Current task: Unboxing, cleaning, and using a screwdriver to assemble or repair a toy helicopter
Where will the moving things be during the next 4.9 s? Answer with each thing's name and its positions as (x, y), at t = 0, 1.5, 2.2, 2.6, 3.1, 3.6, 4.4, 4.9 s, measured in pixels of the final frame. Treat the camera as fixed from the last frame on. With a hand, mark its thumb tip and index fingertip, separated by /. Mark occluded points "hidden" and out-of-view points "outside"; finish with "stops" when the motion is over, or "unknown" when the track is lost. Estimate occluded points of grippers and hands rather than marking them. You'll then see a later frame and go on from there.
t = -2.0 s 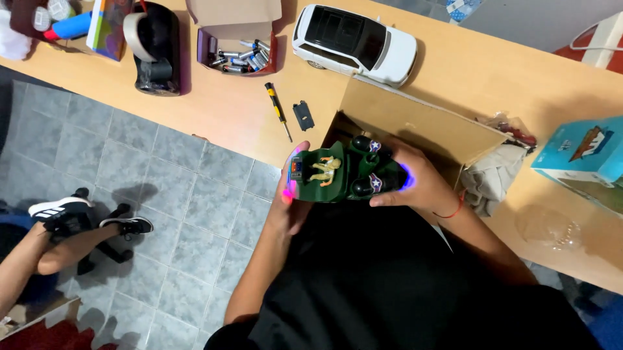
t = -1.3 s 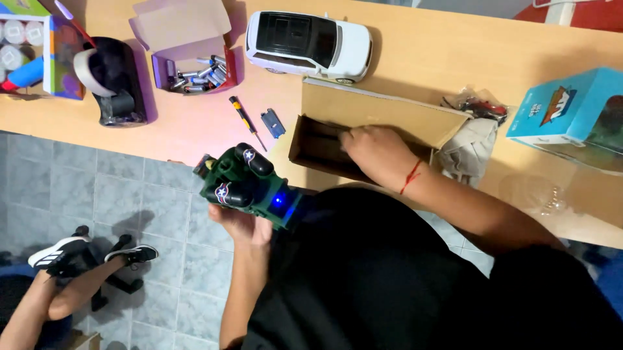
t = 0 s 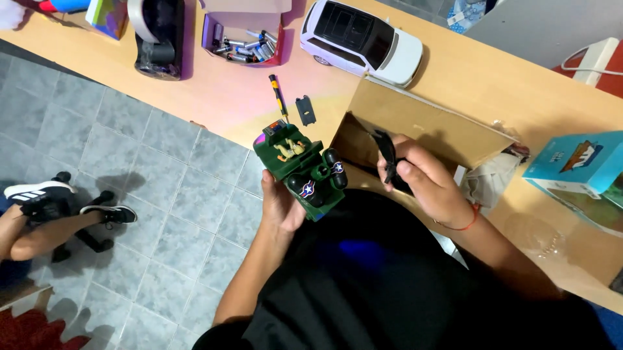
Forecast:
green toy army helicopter body: (301, 170) (304, 163) (309, 152) (310, 148) (307, 145) (276, 138) (308, 132) (305, 129)
black four-blade helicopter rotor: (391, 162) (386, 170) (336, 143) (336, 138) (342, 136) (358, 128) (355, 128) (351, 132)
left hand: (262, 166)/(301, 144) (271, 161)/(307, 143) (272, 148)/(326, 130) (270, 147)/(314, 131) (271, 140)/(313, 127) (249, 128)/(281, 126) (303, 119)/(292, 118) (305, 127)/(297, 110)
right hand: (398, 164)/(381, 161) (380, 178)/(376, 167) (342, 151)/(336, 134) (341, 147)/(335, 132) (343, 137)/(339, 126) (362, 124)/(364, 118) (355, 127)/(358, 120) (349, 132)/(354, 121)

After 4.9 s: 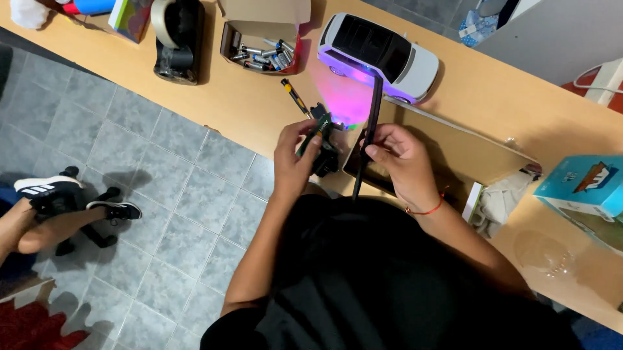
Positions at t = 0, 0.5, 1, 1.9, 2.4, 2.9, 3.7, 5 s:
green toy army helicopter body: (322, 142) (328, 136) (328, 136) (328, 136) (319, 146) (317, 145) (295, 152) (297, 151)
black four-blade helicopter rotor: (367, 146) (359, 160) (353, 161) (356, 171) (391, 157) (394, 167) (343, 168) (346, 169)
left hand: (322, 139)/(314, 122) (363, 157)/(358, 143) (354, 156)/(348, 147) (334, 140)/(338, 140) (326, 178)/(300, 131) (317, 174)/(298, 128) (322, 187)/(270, 138) (324, 184)/(266, 137)
right hand: (366, 146)/(370, 136) (354, 165)/(360, 152) (350, 164)/(354, 154) (363, 174)/(359, 162) (399, 161)/(399, 146) (396, 171)/(394, 154) (345, 170)/(336, 158) (350, 172)/(342, 162)

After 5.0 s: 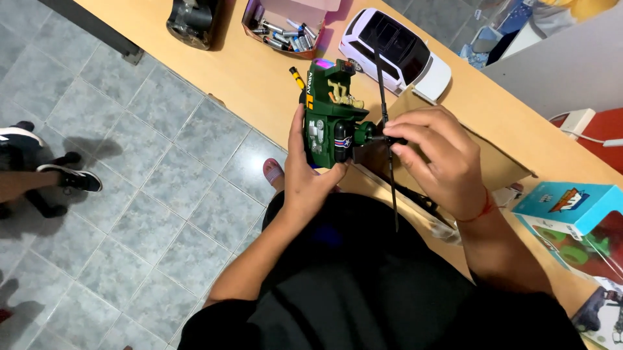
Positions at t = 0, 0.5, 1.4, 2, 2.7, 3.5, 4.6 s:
green toy army helicopter body: (333, 117) (331, 118) (331, 119) (338, 116) (332, 96) (373, 126) (379, 128)
black four-blade helicopter rotor: (388, 137) (388, 138) (391, 144) (388, 145) (327, 96) (352, 65) (341, 78)
left hand: (345, 160)/(294, 103) (344, 160)/(293, 105) (342, 162)/(292, 109) (347, 163)/(300, 110) (333, 136)/(317, 104) (317, 113)/(348, 108) (332, 145)/(330, 113)
right hand: (392, 141)/(386, 129) (389, 142)/(385, 129) (391, 145)/(388, 133) (388, 148)/(394, 136) (461, 140)/(453, 133) (402, 132)/(388, 98) (385, 163)/(407, 103)

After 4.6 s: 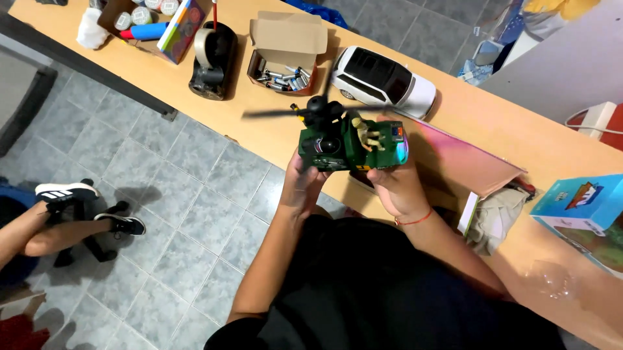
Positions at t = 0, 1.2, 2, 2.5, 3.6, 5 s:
green toy army helicopter body: (352, 144) (329, 155) (317, 143) (316, 153) (314, 153) (351, 145)
black four-blade helicopter rotor: (319, 108) (304, 110) (303, 109) (300, 114) (301, 121) (344, 123)
left hand: (321, 165)/(319, 138) (299, 156)/(330, 154) (302, 154)/(337, 156) (300, 132)/(325, 134) (296, 134)/(324, 132) (333, 168)/(320, 139)
right hand: (364, 174)/(379, 120) (348, 211)/(362, 153) (335, 199)/(348, 146) (333, 202)/(345, 148) (344, 182)/(343, 150) (365, 178)/(375, 115)

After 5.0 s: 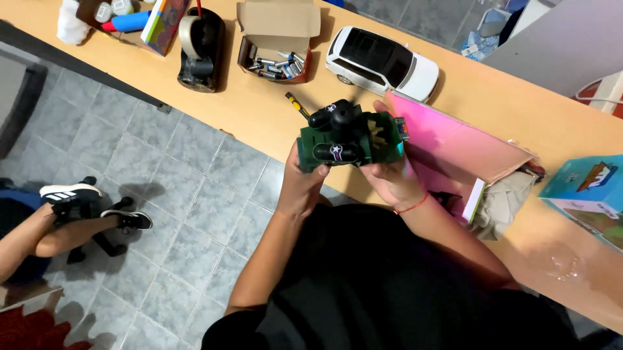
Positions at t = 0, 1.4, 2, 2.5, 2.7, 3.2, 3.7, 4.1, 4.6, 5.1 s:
green toy army helicopter body: (350, 139) (356, 125) (344, 130) (349, 136) (350, 135) (336, 140) (278, 140) (250, 118) (219, 99) (249, 108)
black four-blade helicopter rotor: (343, 116) (351, 71) (334, 75) (332, 95) (334, 94) (320, 105) (267, 109) (273, 103) (253, 106) (288, 129)
left hand: (332, 164)/(317, 133) (351, 185)/(333, 144) (308, 165)/(308, 143) (306, 156)/(303, 134) (308, 154)/(304, 130) (288, 141)/(311, 125) (233, 114)/(281, 106) (213, 86)/(248, 89) (198, 88)/(222, 72) (225, 96)/(251, 81)
right hand: (367, 175)/(375, 105) (395, 116)/(346, 122) (381, 120)/(355, 115) (368, 157)/(361, 109) (368, 159)/(366, 106) (336, 171)/(358, 113) (305, 187)/(316, 128) (262, 125)/(281, 83) (239, 105)/(247, 101) (279, 128)/(282, 124)

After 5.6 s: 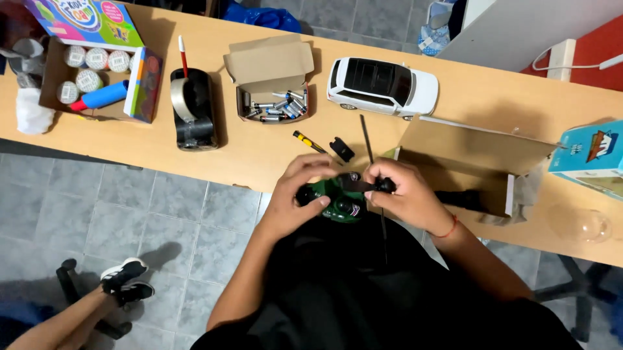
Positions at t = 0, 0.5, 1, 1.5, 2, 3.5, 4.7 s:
green toy army helicopter body: (336, 195) (351, 233) (381, 250) (380, 237) (367, 228) (411, 228) (294, 161)
black four-blade helicopter rotor: (382, 185) (437, 133) (429, 178) (437, 167) (439, 180) hidden hidden
left hand: (332, 198)/(331, 166) (364, 217)/(363, 213) (367, 241)/(373, 230) (363, 235)/(365, 223) (346, 230)/(350, 224) (368, 233)/(376, 218) (277, 173)/(285, 166)
right hand: (366, 196)/(371, 183) (405, 166)/(406, 160) (412, 193)/(392, 146) (438, 181)/(425, 162) (441, 192)/(433, 181) (435, 234)/(404, 182) (321, 166)/(316, 155)

